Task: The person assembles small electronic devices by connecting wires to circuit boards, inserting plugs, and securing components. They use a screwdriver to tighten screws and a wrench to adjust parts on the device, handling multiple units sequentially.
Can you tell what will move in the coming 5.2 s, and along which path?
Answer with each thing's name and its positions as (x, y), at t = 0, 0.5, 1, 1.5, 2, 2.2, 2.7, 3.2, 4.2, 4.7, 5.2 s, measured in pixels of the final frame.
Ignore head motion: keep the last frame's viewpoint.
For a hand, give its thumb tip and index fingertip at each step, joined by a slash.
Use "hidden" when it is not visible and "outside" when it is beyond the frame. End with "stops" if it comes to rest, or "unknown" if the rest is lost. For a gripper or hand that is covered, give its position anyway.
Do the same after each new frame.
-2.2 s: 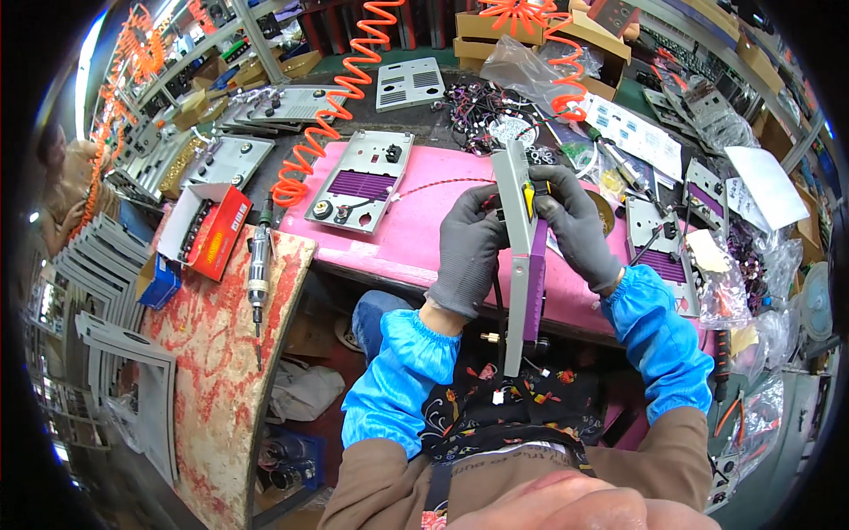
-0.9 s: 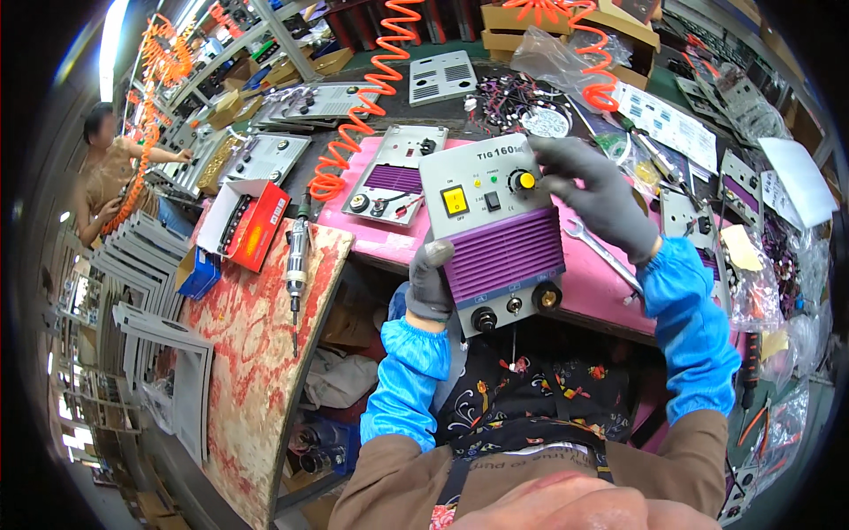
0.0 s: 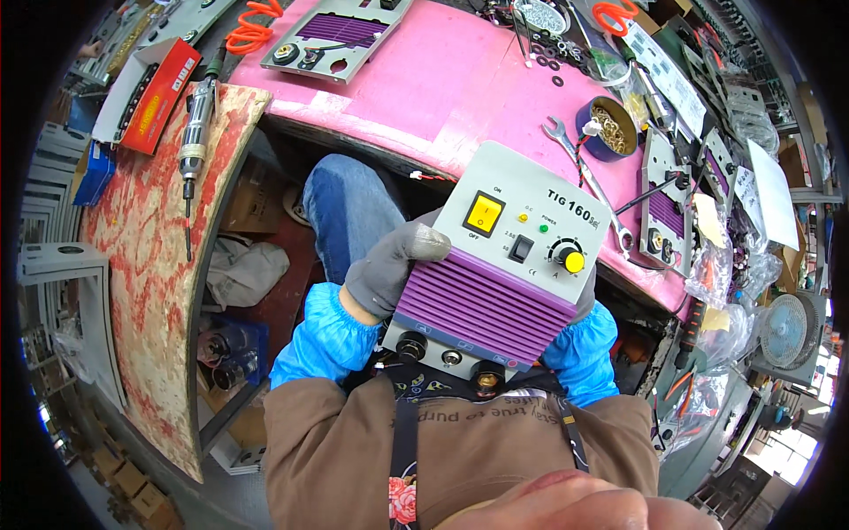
gray and purple welder panel with yellow knob: (492, 276) (502, 281) (500, 278) (470, 232) (456, 213) (454, 212) (461, 159) (455, 128) (605, 117) (606, 191) (654, 378)
left hand: (425, 247)/(479, 215) (439, 255)/(483, 234) (440, 244)/(482, 229) (429, 211)/(459, 172) (408, 188)/(445, 159) (408, 187)/(447, 160) (412, 112)/(448, 102) (417, 77)/(449, 64) (596, 256)/(622, 210) (553, 212)/(540, 134) (637, 410)/(650, 346)
right hand: (559, 239)/(530, 219) (559, 242)/(529, 220) (560, 248)/(532, 222) (546, 209)/(541, 179) (518, 146)/(547, 172) (511, 150)/(544, 171) (542, 100)/(522, 76) (552, 195)/(561, 164) (617, 185)/(630, 160) (642, 239)/(643, 206) (638, 416)/(646, 404)

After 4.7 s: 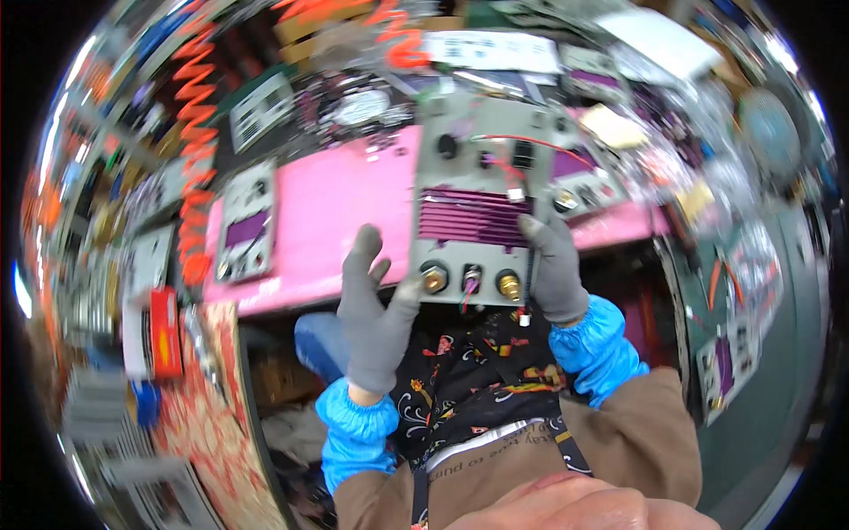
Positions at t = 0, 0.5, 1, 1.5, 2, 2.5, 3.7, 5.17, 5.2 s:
gray and purple welder panel with yellow knob: (478, 207) (662, 306) (737, 428) (730, 416) (730, 416) (730, 416) (730, 416) hidden hidden
gray and purple welder panel with black cable: (578, 166) (578, 166) (578, 166) (578, 166) (578, 166) (541, 170) (469, 126) (377, 228) (377, 228)
left hand: (413, 276)/(368, 232) (624, 366)/(621, 290) (592, 376)/(601, 334) (573, 370)/(591, 333) (517, 348)/(522, 306) (510, 202)/(496, 176) (413, 144)/(392, 104) (320, 193)/(346, 188) (319, 194)/(345, 189)
right hand: (524, 219)/(509, 191) (680, 347)/(684, 329) (736, 454)/(733, 445) (744, 448)/(751, 447) (616, 200)/(612, 183) (574, 141)/(574, 137) (526, 196)/(542, 129) (447, 95)/(442, 101) (447, 97)/(442, 103)

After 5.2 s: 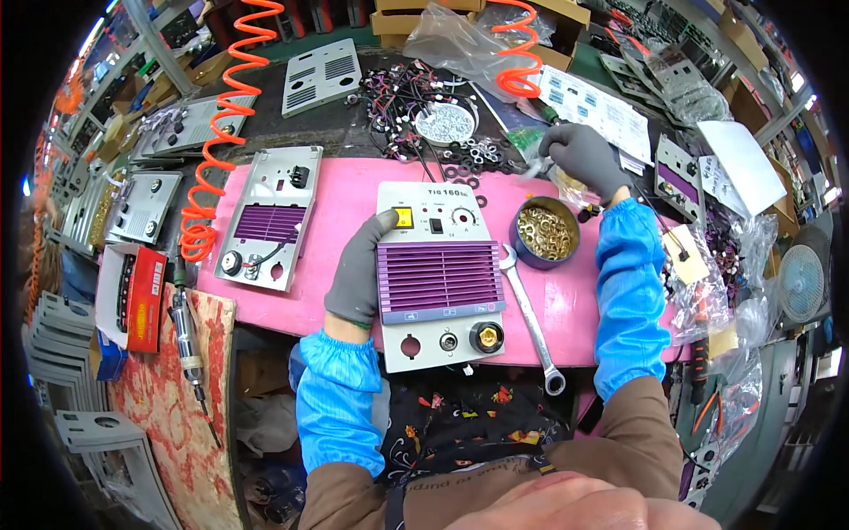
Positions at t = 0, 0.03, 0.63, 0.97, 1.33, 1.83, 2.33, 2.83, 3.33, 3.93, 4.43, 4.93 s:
silver combination wrench: (533, 321) (533, 321) (533, 321) (533, 321) (533, 321) (533, 321) (533, 321) (533, 321) (529, 307) (568, 262) (493, 242) (535, 192)
small green LED: hidden hidden hidden hidden (558, 131) (454, 192) (446, 195) (438, 199) (430, 202) stops
left hand: (389, 212)/(418, 213) (387, 212)/(416, 214) (386, 212)/(411, 212) (384, 218)/(412, 212) (383, 220)/(410, 210) (390, 222)/(416, 203) (389, 230)/(411, 200) (384, 232)/(406, 205) (376, 221)/(405, 209) (383, 219)/(411, 208) stops
right hand: (558, 151)/(549, 153) (558, 153)/(548, 155) (548, 154)/(539, 147) (547, 156)/(549, 151) (566, 140)/(563, 126) (469, 197)/(459, 181) (455, 210)/(447, 196) (445, 227)/(439, 210) (543, 356)/(539, 320) (573, 325)/(572, 274) (509, 285)/(498, 240) (537, 265)/(536, 210)

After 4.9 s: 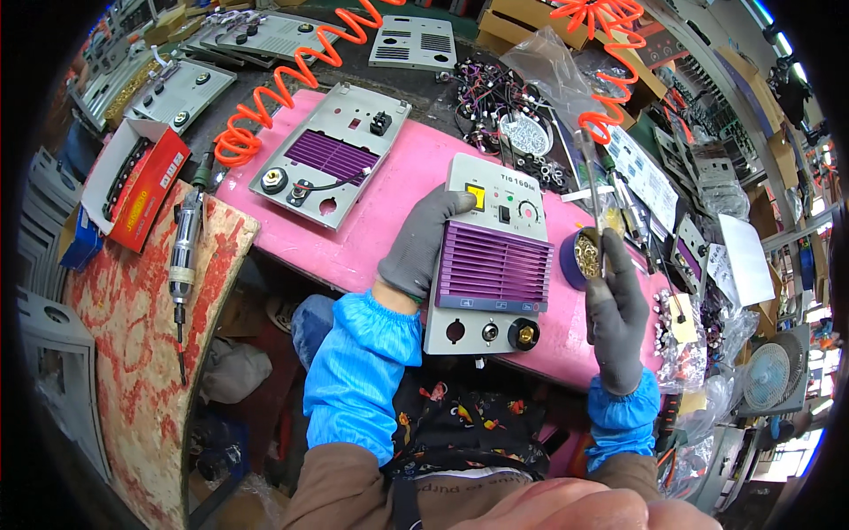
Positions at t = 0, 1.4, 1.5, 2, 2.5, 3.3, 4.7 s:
gray and purple welder panel with black cable: (492, 260) (484, 274) stops
silver combination wrench: (598, 223) (581, 333) stops
small green LED: (509, 196) (508, 209) stops
left hand: (468, 197)/(491, 194) (459, 188)/(480, 199) (461, 191)/(483, 202) (458, 190)/(470, 200) stops
right hand: (589, 284)/(598, 238) (609, 245)/(614, 225) (605, 243)/(609, 228) (609, 230)/(604, 229) (609, 231)/(609, 227) (604, 233)/(606, 224) (611, 238)/(612, 231)

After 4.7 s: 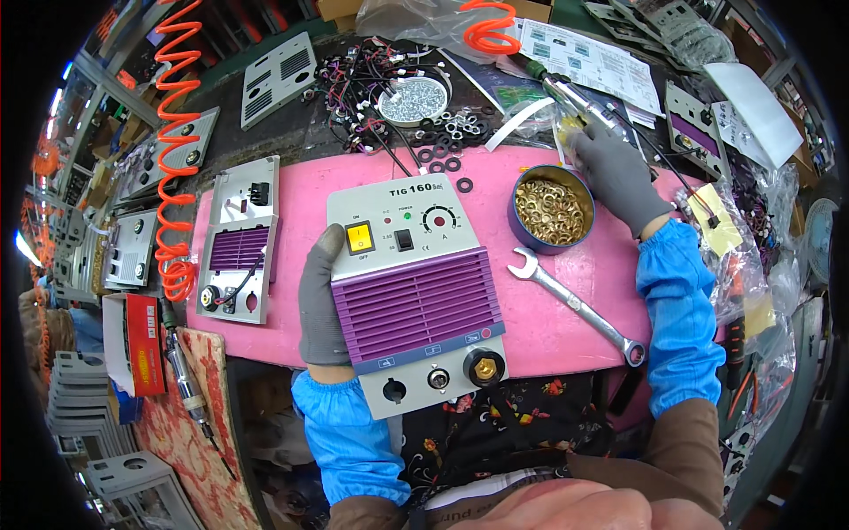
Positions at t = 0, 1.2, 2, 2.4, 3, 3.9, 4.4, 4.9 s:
small yellow LED: hidden hidden (589, 124) (545, 137) hidden hidden hidden (400, 215)
left hand: (331, 228)/(373, 221) (330, 228)/(371, 221) (332, 229)/(373, 223) (344, 234)/(380, 216) (353, 231)/(385, 213) (350, 231)/(383, 223) (358, 232)/(389, 220) (361, 229)/(394, 215)
right hand: (583, 157)/(582, 147) (584, 139)/(587, 133) (600, 134)/(594, 120) (567, 149)/(548, 126) (421, 206)/(407, 190) (408, 222)/(393, 216) (409, 222)/(372, 198) (610, 332)/(603, 288)

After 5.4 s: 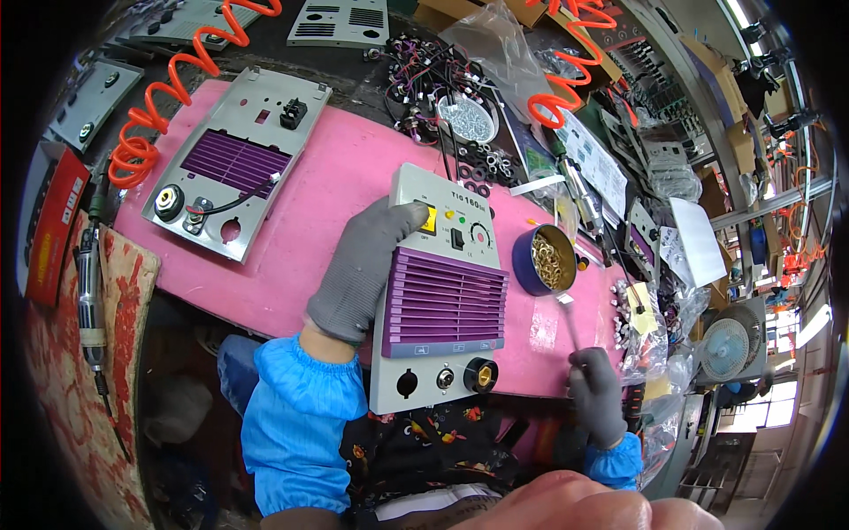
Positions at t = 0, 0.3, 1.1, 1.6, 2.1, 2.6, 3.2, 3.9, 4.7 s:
gray and purple welder panel with black cable: (443, 291) (438, 291) (436, 293) (441, 290) (442, 289) (446, 291) (447, 292) (430, 292) (412, 280)
silver combination wrench: (574, 342) (553, 283) (493, 247) (518, 246) (525, 236) (534, 244) (499, 235) (556, 338) (515, 316)
small green LED: (462, 220) (459, 220) (459, 218) (460, 217) (457, 212) (461, 217) (456, 215) (451, 213) (458, 199)
small yellow LED: (450, 215) (445, 213) (447, 212) (448, 211) (446, 208) (449, 212) (443, 211) (436, 209) (444, 192)
left hand: (415, 206)/(437, 212) (411, 205)/(433, 212) (410, 201)/(427, 210) (407, 203)/(428, 210) (407, 197)/(426, 208) (408, 199)/(429, 213) (414, 201)/(430, 211) (400, 201)/(423, 208) (395, 181)/(413, 175)
right hand: (576, 369)/(574, 359) (553, 323)/(560, 278) (508, 283)/(503, 241) (517, 285)/(516, 243) (533, 276)/(535, 231) (535, 290)/(537, 245) (516, 278)/(510, 237) (571, 349)/(577, 323) (522, 265)/(526, 247)

